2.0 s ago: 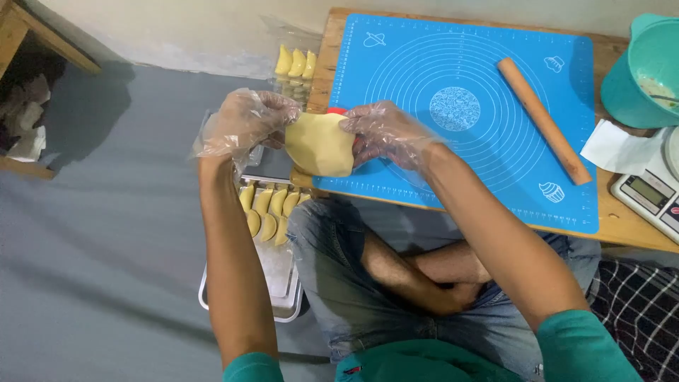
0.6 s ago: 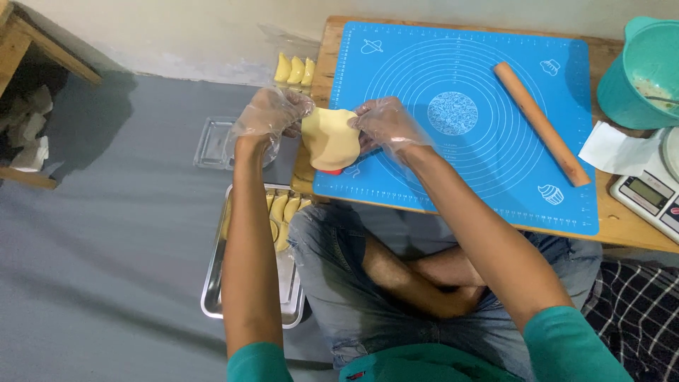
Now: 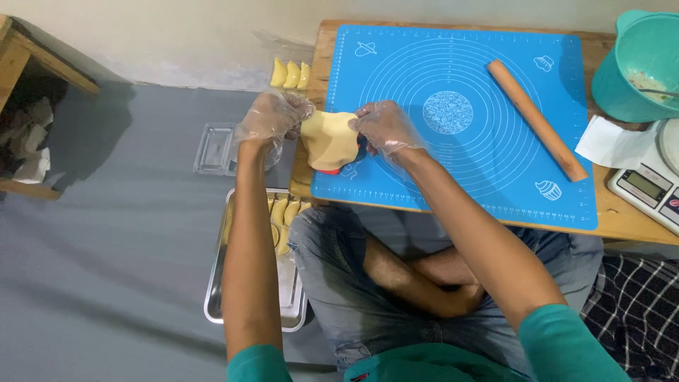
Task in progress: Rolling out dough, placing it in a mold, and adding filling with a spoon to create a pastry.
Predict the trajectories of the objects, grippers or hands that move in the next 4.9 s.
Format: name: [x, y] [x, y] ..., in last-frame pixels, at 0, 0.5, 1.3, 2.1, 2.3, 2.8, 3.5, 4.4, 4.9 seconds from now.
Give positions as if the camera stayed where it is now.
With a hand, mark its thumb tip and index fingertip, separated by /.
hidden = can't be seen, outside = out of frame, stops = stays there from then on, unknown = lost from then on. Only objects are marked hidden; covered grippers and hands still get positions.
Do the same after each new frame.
flat round sheet of yellow dough: [330, 140] [330, 140] [331, 140] [332, 140] [332, 134] [332, 133] [334, 132] [335, 128] [338, 128]
red plastic dumpling mold: [331, 143] [331, 143] [331, 143] [331, 143] [331, 143] [331, 143] [331, 143] [331, 143] [338, 131]
left hand: [312, 107]/[306, 107] [312, 108]/[307, 108] [317, 114]/[314, 108] [318, 115]/[315, 109] [314, 108]/[312, 103] [323, 99]/[320, 92] [314, 113]/[304, 116] [309, 101]/[309, 98] [329, 160]/[325, 157]
right hand: [357, 124]/[354, 120] [360, 124]/[357, 119] [355, 134]/[354, 123] [363, 120]/[355, 124] [361, 117]/[359, 119] [363, 116]/[357, 125] [360, 116]/[357, 126] [364, 126]/[359, 137] [358, 98]/[365, 108]

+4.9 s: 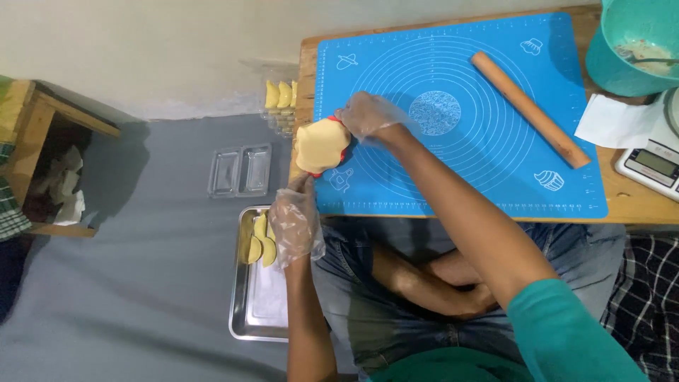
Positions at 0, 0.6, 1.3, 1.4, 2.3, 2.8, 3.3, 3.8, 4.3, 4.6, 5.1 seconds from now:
flat round sheet of yellow dough: [321, 145] [325, 142] [488, 183] [513, 180] [530, 174] [534, 170] [529, 168] [533, 178] [524, 185] stops
red plastic dumpling mold: [325, 147] [329, 143] [483, 186] [493, 185] [509, 181] [507, 178] [515, 174] [516, 183] [509, 190] stops
left hand: [312, 179]/[309, 177] [309, 180]/[305, 181] [443, 161]/[473, 158] [455, 161]/[483, 161] [477, 156]/[506, 156] [467, 155]/[507, 151] [471, 154]/[519, 150] [475, 162]/[512, 157] [472, 166]/[508, 161] [474, 170]/[503, 162] [478, 172]/[508, 164]
right hand: [335, 115]/[346, 122] [351, 118]/[349, 121] [550, 189]/[556, 167] [555, 211]/[550, 194] [560, 213]/[554, 200] [583, 211]/[572, 193] [565, 217]/[559, 197] [574, 218]/[570, 187] [541, 225]/[547, 178] [558, 223]/[555, 182] [524, 226]/[523, 169]

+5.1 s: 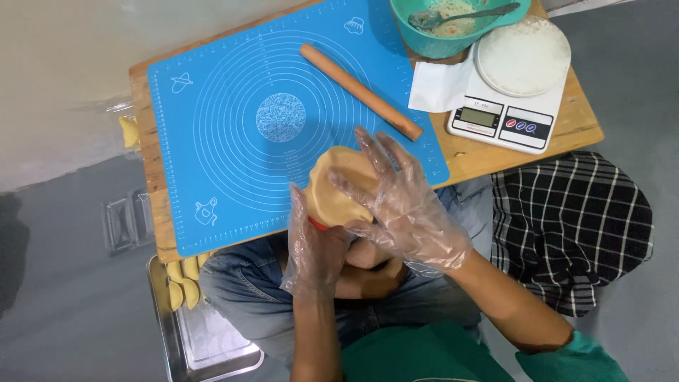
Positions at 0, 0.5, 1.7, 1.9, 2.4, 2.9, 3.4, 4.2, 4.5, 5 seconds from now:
flat round sheet of yellow dough: [343, 187] [343, 187] [330, 189] [326, 195] [328, 198] [323, 193] [335, 197] [322, 192] [325, 191] [298, 160]
red plastic dumpling mold: [344, 190] [343, 190] [330, 190] [325, 196] [327, 198] [324, 193] [333, 196] [325, 191] [326, 190] [303, 164]
left hand: [291, 185]/[335, 161] [290, 182]/[337, 159] [321, 220]/[331, 220] [329, 222]/[353, 216] [310, 232]/[357, 202] [335, 214]/[297, 221] [338, 225]/[301, 233] [332, 208]/[294, 204] [333, 209]/[299, 205] [265, 170]/[279, 158]
right hand: [344, 227]/[327, 172] [349, 231]/[335, 187] [352, 237]/[347, 202] [359, 236]/[368, 181] [351, 230]/[359, 176] [375, 206]/[386, 176] [362, 184]/[371, 178] [356, 187]/[362, 171] [356, 185]/[365, 175] [313, 138]/[319, 134]

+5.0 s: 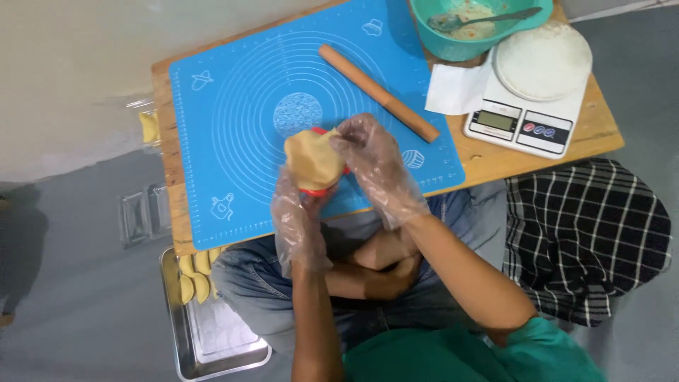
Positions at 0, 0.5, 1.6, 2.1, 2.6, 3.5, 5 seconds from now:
flat round sheet of yellow dough: [315, 159] [277, 172] [311, 166] [321, 116] [312, 105] [305, 104] [305, 105]
red plastic dumpling mold: [318, 163] [304, 178] [304, 178] [304, 178] [304, 178] [304, 178] [229, 146]
left hand: [283, 168]/[297, 157] [243, 182]/[242, 187] [291, 156]/[296, 148] [297, 103]/[297, 99] [280, 87]/[280, 88] [286, 91]/[278, 82] [260, 155]/[208, 128]
right hand: [332, 137]/[337, 134] [275, 148]/[280, 139] [288, 138]/[281, 121] [340, 120]/[325, 87] [316, 90]/[314, 80] [313, 107]/[307, 88] [319, 148]/[308, 130]

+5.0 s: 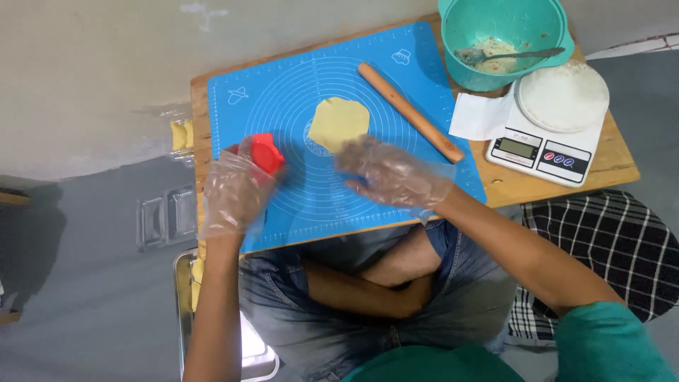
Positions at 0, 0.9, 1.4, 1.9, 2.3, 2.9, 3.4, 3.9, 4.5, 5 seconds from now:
wooden rolling pin: [411, 112] [407, 110] [404, 111] [404, 111] [404, 113] [400, 116] [335, 123] [347, 134] [336, 146] [331, 156]
left hand: [292, 167]/[244, 140] [332, 95]/[328, 94] [325, 97]/[323, 90] [330, 94]/[316, 90] [332, 87]/[311, 86] [314, 101]/[292, 95] [311, 55]/[307, 57] [336, 70]/[322, 55] [333, 101]/[323, 73] [325, 115]/[315, 86]
right hand: [348, 165]/[340, 147] [410, 114]/[399, 101] [408, 119]/[399, 99] [409, 120]/[398, 101] [405, 115]/[400, 104] [395, 125]/[403, 115] [354, 129]/[351, 132] [366, 141]/[363, 132] [366, 164]/[350, 153] [359, 180]/[345, 168]

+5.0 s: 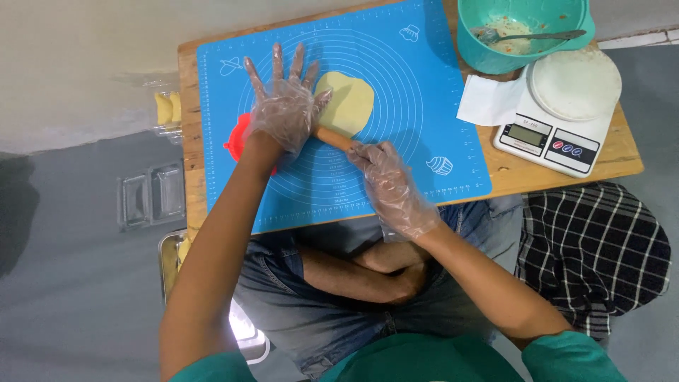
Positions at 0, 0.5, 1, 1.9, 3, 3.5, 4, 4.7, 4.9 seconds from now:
wooden rolling pin: [333, 138] [335, 128] [342, 109] [369, 117] [362, 129] [355, 105] [355, 109] [374, 104] [378, 100]
left hand: [328, 94]/[317, 61] [300, 68]/[283, 43] [338, 79]/[314, 49] [355, 112]/[326, 82] [335, 146]/[329, 137] [364, 145]/[352, 140] [379, 132]/[337, 105] [415, 131]/[366, 104] [421, 134]/[374, 104]
right hand: [360, 166]/[346, 152] [363, 140]/[337, 136] [377, 90]/[358, 85] [342, 86]/[332, 49] [396, 119]/[383, 116] [355, 70]/[345, 77] [294, 56]/[290, 41] [323, 52]/[318, 28] [329, 53]/[323, 33]

